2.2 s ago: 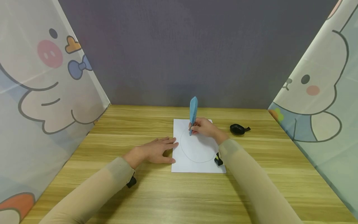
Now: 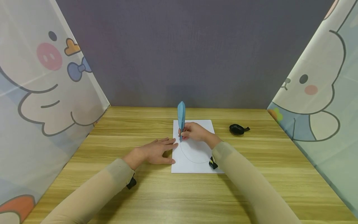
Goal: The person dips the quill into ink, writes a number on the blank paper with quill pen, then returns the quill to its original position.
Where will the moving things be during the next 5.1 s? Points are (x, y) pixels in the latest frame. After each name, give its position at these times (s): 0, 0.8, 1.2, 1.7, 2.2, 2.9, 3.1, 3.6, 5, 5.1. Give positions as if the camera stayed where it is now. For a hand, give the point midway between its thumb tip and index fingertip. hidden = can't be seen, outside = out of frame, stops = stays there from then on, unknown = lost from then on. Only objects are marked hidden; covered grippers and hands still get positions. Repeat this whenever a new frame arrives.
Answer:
blue feather quill pen: (181, 119) (188, 116) (205, 114) (218, 115) (226, 115) (230, 115) (233, 118) (237, 130) (255, 144) (255, 144)
right hand: (180, 135) (184, 132) (199, 130) (212, 130) (220, 128) (227, 125) (229, 127) (234, 125) (255, 139) (254, 140)

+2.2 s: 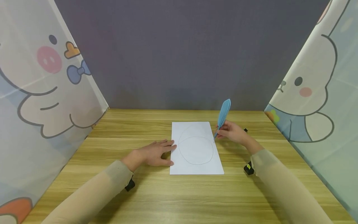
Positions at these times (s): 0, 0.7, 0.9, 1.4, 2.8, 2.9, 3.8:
blue feather quill pen: (223, 116) (227, 117) (230, 119) (234, 131) (252, 146) stops
right hand: (218, 130) (225, 127) (226, 129) (231, 127) (252, 140) stops

